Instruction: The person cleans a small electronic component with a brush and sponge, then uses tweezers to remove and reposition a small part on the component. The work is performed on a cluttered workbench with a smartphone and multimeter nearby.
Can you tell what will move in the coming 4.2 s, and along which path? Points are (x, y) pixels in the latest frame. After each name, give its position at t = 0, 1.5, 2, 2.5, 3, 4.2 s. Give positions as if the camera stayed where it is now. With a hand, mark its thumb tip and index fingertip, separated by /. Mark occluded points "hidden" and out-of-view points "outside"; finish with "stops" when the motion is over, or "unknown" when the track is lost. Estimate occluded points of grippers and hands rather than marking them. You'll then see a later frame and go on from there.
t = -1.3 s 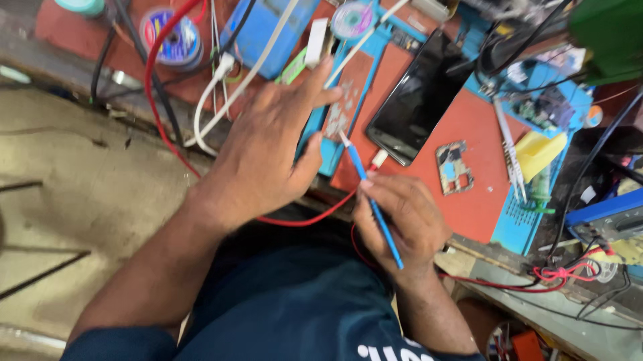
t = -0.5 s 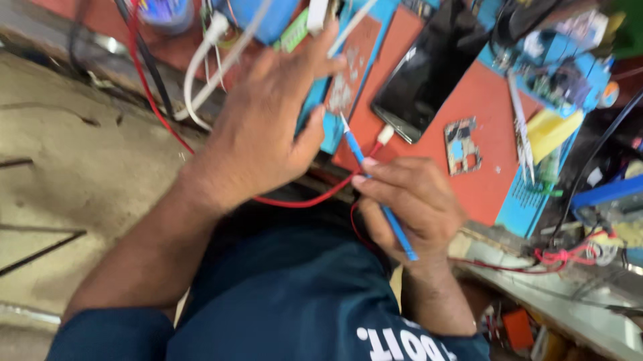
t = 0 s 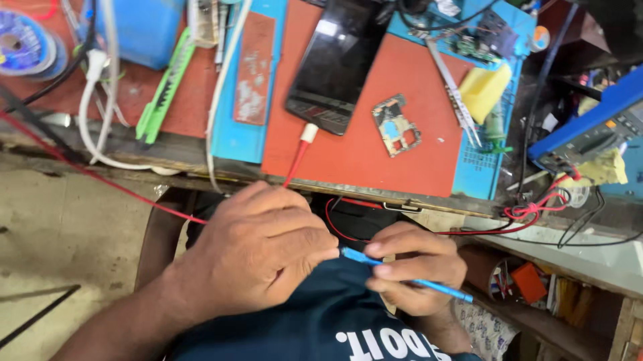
blue-handled precision knife: (400, 274) (531, 229) (467, 222) (462, 211) stops
small phone circuit board: (396, 125) (431, 125) (408, 123) (412, 129) stops
left hand: (331, 255)/(327, 246) (450, 141)/(455, 106) (429, 137)/(441, 101) (430, 136)/(442, 107) stops
right hand: (374, 278)/(384, 271) (528, 223)/(529, 196) (448, 197)/(463, 190) (440, 182)/(461, 174) stops

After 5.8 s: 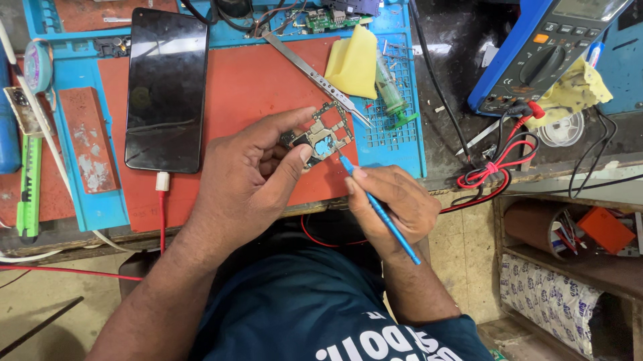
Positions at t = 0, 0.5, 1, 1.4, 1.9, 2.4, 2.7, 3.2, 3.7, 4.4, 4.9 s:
blue-handled precision knife: (377, 206) (557, 296) (413, 241) (338, 242) (302, 261) (323, 225) (378, 247) (334, 242) (331, 229) stops
small phone circuit board: (321, 137) (279, 139) (225, 141) (161, 170) (157, 161) (152, 167) (236, 166) (278, 164) (282, 159) stops
left hand: (306, 151)/(310, 114) (434, 182)/(469, 142) (202, 158)/(184, 122) (131, 191)/(83, 169) (130, 201)/(86, 177) (138, 208)/(88, 182) (215, 175)/(205, 133) (259, 145)/(273, 130) (260, 148)/(277, 132) stops
right hand: (345, 177)/(356, 168) (568, 270)/(550, 271) (390, 222)/(396, 212) (306, 227)/(310, 218) (275, 245)/(267, 229) (288, 230)/(314, 181) (359, 243)/(369, 196) (315, 215)/(318, 205) (310, 200)/(317, 197) stops

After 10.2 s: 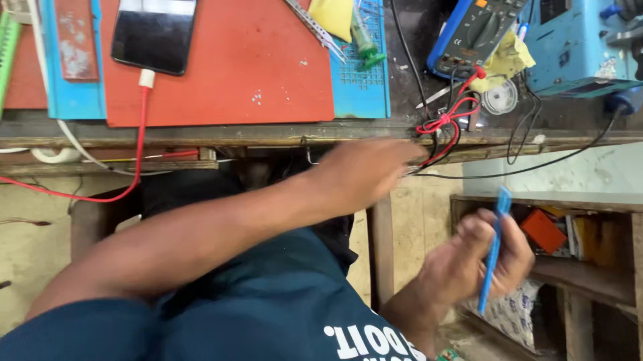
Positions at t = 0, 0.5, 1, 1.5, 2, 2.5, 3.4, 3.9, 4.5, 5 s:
blue-handled precision knife: (493, 250) (284, 43) stops
small phone circuit board: (196, 161) (173, 196) (186, 180) (206, 189) (234, 207) (202, 187) (216, 187) (246, 92) (248, 65) (241, 64)
smooth yellow sponge cloth: (333, 15) (333, 15) (267, 72) (230, 106) (255, 147) (277, 184) (271, 165) (267, 160) stops
crumpled stained yellow cloth: (508, 58) (508, 58) (508, 58) (508, 58) (508, 58) (508, 58) (508, 58) (493, 59) (322, 292) (289, 103)
wooden drawer with metal handle: hidden (317, 154) (317, 154) (308, 153) (299, 152) (310, 178) stops
left hand: (405, 177)/(424, 159) (160, 209)/(158, 179) (165, 197)/(166, 169) (178, 203)/(184, 178) (211, 213)/(226, 196) (181, 197)/(186, 180) (197, 198)/(201, 175) (225, 124)/(226, 90) (236, 88)/(230, 62) (223, 84)/(223, 56)
right hand: (495, 228)/(503, 226) (289, 52)/(308, 35) (275, 81)/(252, 53) (288, 140)/(243, 108) (303, 181)/(290, 173) (284, 197)/(273, 193) (269, 204)/(269, 179) (531, 60)/(542, 62) (325, 285)/(321, 279) (292, 98)/(277, 70)

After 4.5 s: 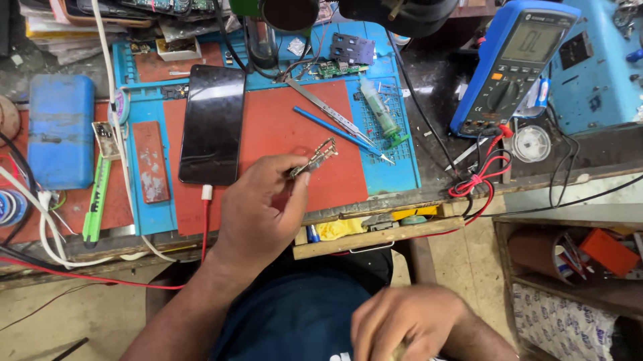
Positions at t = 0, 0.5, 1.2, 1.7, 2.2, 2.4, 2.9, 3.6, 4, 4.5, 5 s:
blue-handled precision knife: (343, 134) (343, 134) (343, 134) (343, 134) (343, 134) (343, 134) (405, 157) (359, 213) (358, 218) (361, 221) (349, 230)
small phone circuit board: (313, 159) (309, 161) (307, 139) (292, 165) (235, 170) (279, 181) (290, 180) (288, 185) stops
crumpled stained yellow cloth: (399, 353) (347, 180) (315, 160) (313, 166) (437, 115) (440, 141) stops
left hand: (305, 180)/(299, 160) (296, 179)/(294, 157) (291, 174)/(282, 153) (283, 183)/(269, 161) (260, 195)/(215, 145) (293, 207)/(270, 149) (300, 212)/(267, 153) (297, 213)/(266, 159) stops
right hand: (404, 349)/(398, 342) (353, 181)/(342, 167) (337, 187)/(335, 170) (328, 187)/(331, 176) (414, 139)/(409, 117) (351, 143)/(356, 135) (365, 166)/(378, 153) (319, 193)/(332, 192) (319, 195)/(329, 196) (320, 195)/(331, 197) (312, 207)/(322, 205)

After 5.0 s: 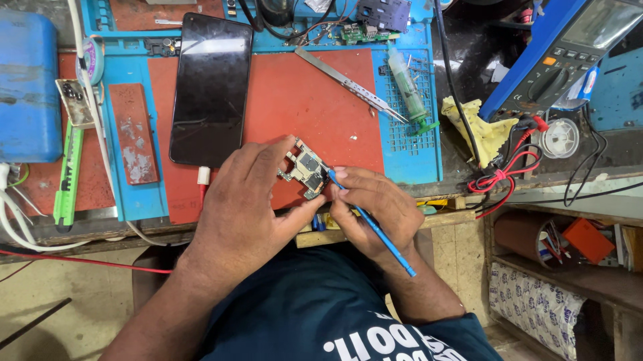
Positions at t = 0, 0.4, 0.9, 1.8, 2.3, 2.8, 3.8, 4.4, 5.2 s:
blue-handled precision knife: (369, 220) (366, 219) (371, 216) (377, 215) (464, 174) (371, 110) stops
small phone circuit board: (305, 168) (304, 168) (305, 166) (306, 168) (313, 163) (256, 175) (284, 140) (284, 140) (299, 137)
black smartphone: (211, 90) (211, 90) (211, 90) (211, 90) (211, 90) (211, 90) (207, 92) (188, 78) (188, 78)
left hand: (315, 203)/(290, 139) (315, 203)/(290, 140) (316, 203)/(291, 139) (314, 201)/(290, 141) (317, 200)/(301, 128) (275, 208)/(231, 137) (232, 147)/(163, 64) (305, 168)/(260, 98) (284, 167)/(281, 109)
right hand: (332, 192)/(346, 193) (333, 194)/(344, 192) (338, 194)/(350, 193) (349, 188)/(358, 191) (425, 169)/(452, 150) (318, 185)/(318, 141) (320, 170)/(336, 139) (369, 134)/(362, 105) (480, 136)/(479, 128)

